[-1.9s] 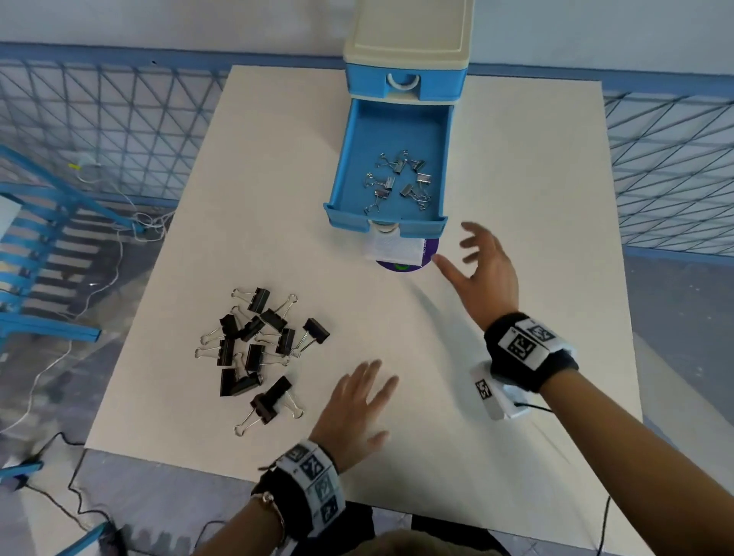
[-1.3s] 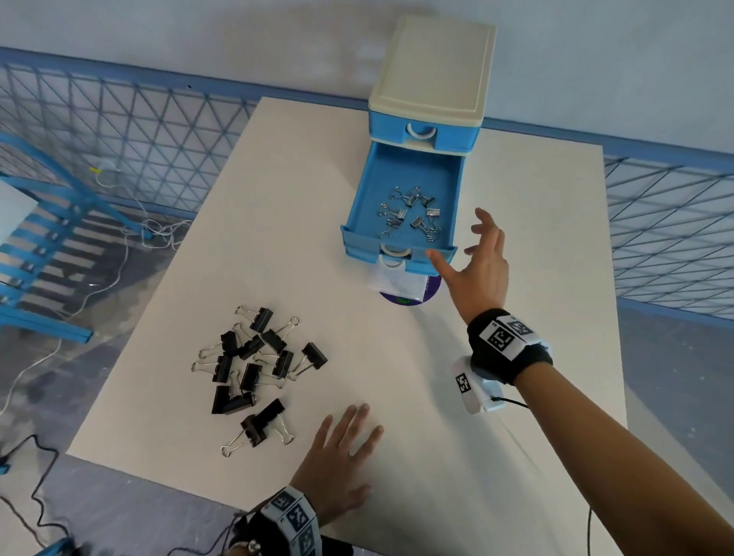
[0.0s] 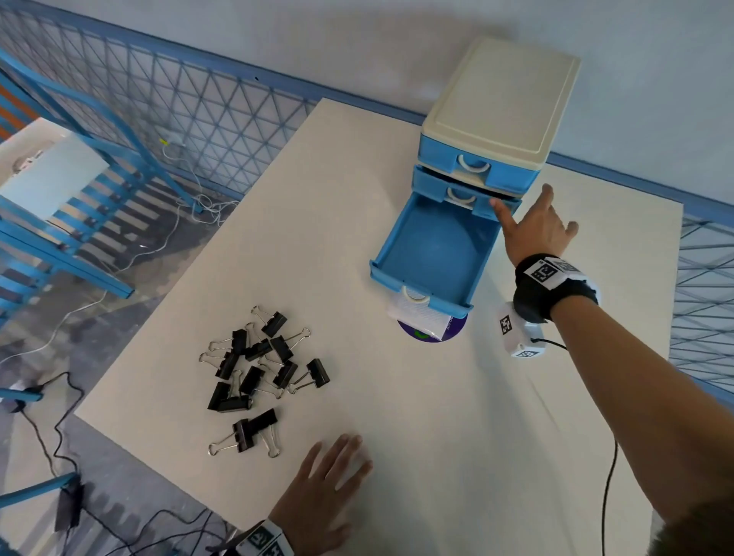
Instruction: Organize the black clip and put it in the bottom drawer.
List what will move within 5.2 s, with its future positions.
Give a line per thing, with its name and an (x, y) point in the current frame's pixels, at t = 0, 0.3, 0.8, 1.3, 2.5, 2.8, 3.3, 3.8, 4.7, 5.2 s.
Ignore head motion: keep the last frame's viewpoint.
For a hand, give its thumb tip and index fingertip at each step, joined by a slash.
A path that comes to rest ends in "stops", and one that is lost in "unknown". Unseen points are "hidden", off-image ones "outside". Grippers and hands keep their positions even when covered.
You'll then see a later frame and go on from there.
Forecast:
pair of black binder clips: (302, 374) (302, 374) (302, 374) (302, 374) (282, 366) (285, 368) (324, 349) (457, 248) stops
pair of black binder clips: (253, 429) (253, 429) (253, 429) (259, 423) (273, 407) (280, 404) (271, 410) (295, 386) hidden hidden
left hand: (351, 547)/(365, 467) (357, 541)/(367, 465) (355, 511)/(369, 452) (256, 479)/(270, 430) (262, 438)/(279, 390) (258, 466)/(279, 418) (273, 425)/(278, 390) (305, 400)/(304, 368) (321, 304)/(333, 288) (217, 415)/(212, 376)
right hand: (495, 199)/(548, 190) (500, 194)/(560, 176) (502, 270)/(516, 257) (340, 422)/(335, 376) (267, 374)/(273, 355) (270, 381)/(277, 354) (309, 364)/(313, 338) (456, 266)/(465, 237) (384, 348)/(373, 340) (254, 392)/(257, 363)

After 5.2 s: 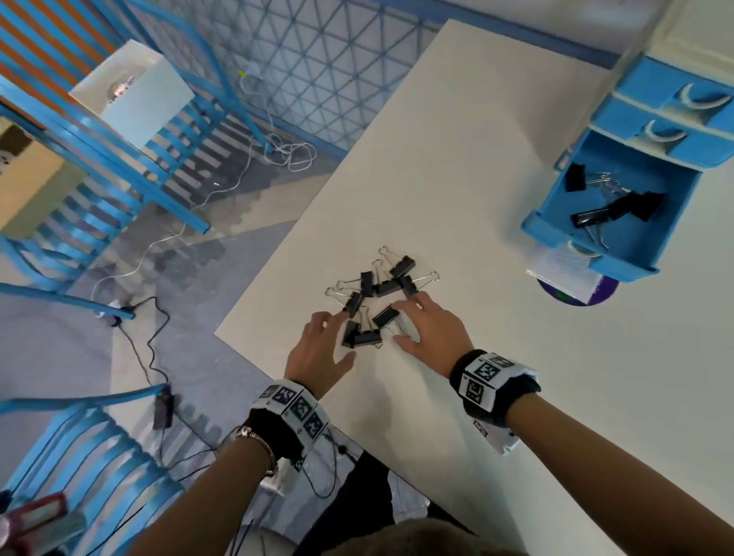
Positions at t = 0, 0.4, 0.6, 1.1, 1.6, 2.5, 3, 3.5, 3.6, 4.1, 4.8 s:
black binder clip: (385, 316) (382, 322) (393, 329) (426, 334) (511, 308) hidden hidden hidden hidden hidden hidden
pair of black binder clips: (360, 336) (366, 337) (374, 341) (382, 348) (425, 330) hidden hidden hidden hidden hidden hidden
pair of black binder clips: (360, 293) (360, 293) (360, 293) (360, 293) (360, 293) (360, 293) (360, 293) (367, 287) (370, 287) (358, 278) (361, 294)
pair of black binder clips: (398, 287) (398, 287) (398, 287) (398, 287) (398, 287) (398, 287) (398, 287) (398, 287) (399, 288) (415, 287) (394, 293)
left hand: (354, 352)/(347, 314) (369, 355)/(368, 323) (372, 355)/(374, 334) (375, 357)/(381, 334) (424, 348)/(431, 330) (457, 283)/(467, 273) (351, 320)/(338, 280) (364, 305)/(369, 260) (369, 298)/(374, 259) (363, 289)/(362, 262) (342, 330)/(371, 301)
right hand: (395, 334)/(393, 306) (375, 325)/(379, 313) (382, 332)/(389, 324) (429, 342)/(419, 334) (502, 314)/(502, 298) (511, 268)/(507, 256) (397, 309)/(412, 266) (400, 308)/(395, 258) (401, 307)/(393, 258) (415, 295)/(419, 278) (389, 295)/(395, 286)

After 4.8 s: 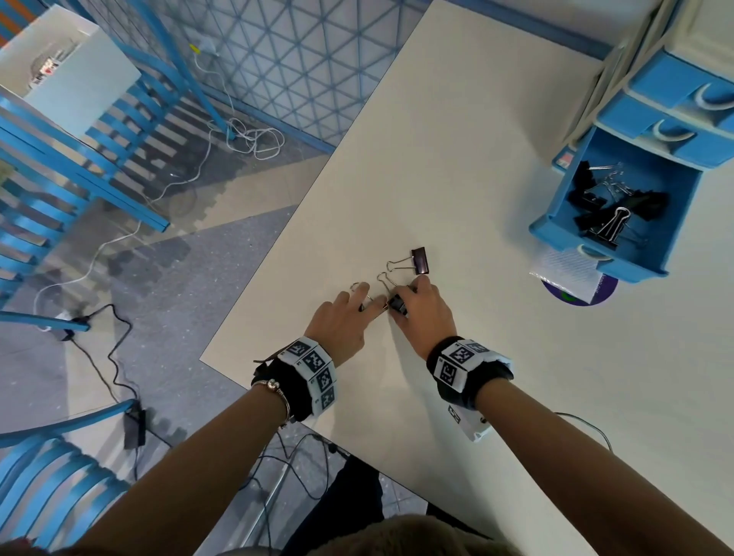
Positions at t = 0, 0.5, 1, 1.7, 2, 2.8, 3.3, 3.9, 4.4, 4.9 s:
pair of black binder clips: (361, 305) (381, 317) (531, 258) hidden hidden hidden hidden hidden hidden hidden
pair of black binder clips: (398, 303) (453, 325) (654, 240) hidden hidden hidden hidden hidden hidden hidden
black binder clip: (420, 261) (420, 261) (420, 261) (420, 261) (420, 261) (462, 269) (667, 222) hidden hidden hidden
left hand: (343, 345)/(373, 312) (378, 324)/(389, 295) (547, 272)/(540, 238) (459, 258)/(468, 234) (378, 299)/(381, 271) (372, 346)/(366, 307) (385, 345)/(365, 309) (396, 361)/(373, 322) (410, 361)/(374, 329) (409, 364)/(375, 324)
right hand: (393, 306)/(398, 295) (442, 330)/(437, 311) (625, 247)/(621, 225) (577, 259)/(572, 246) (456, 290)/(450, 265) (455, 277)/(455, 254) (643, 229)/(666, 204) (632, 273)/(673, 242) (603, 251)/(635, 216) (642, 271)/(659, 230)

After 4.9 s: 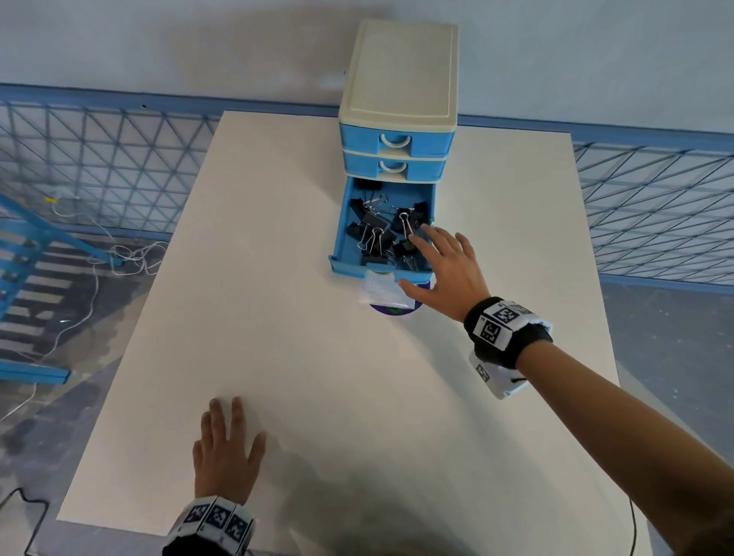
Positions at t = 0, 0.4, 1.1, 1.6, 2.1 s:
blue plastic drawer: (384, 228) (384, 228) (384, 228) (386, 229) (388, 212)
left hand: (265, 430)/(239, 403) (264, 431)/(242, 406) (263, 432)/(240, 402) (270, 451)/(245, 421) (270, 445)/(250, 425)
right hand: (400, 278)/(412, 239) (396, 259)/(428, 220) (397, 270)/(413, 220) (401, 275)/(428, 265) (405, 237)/(442, 227)

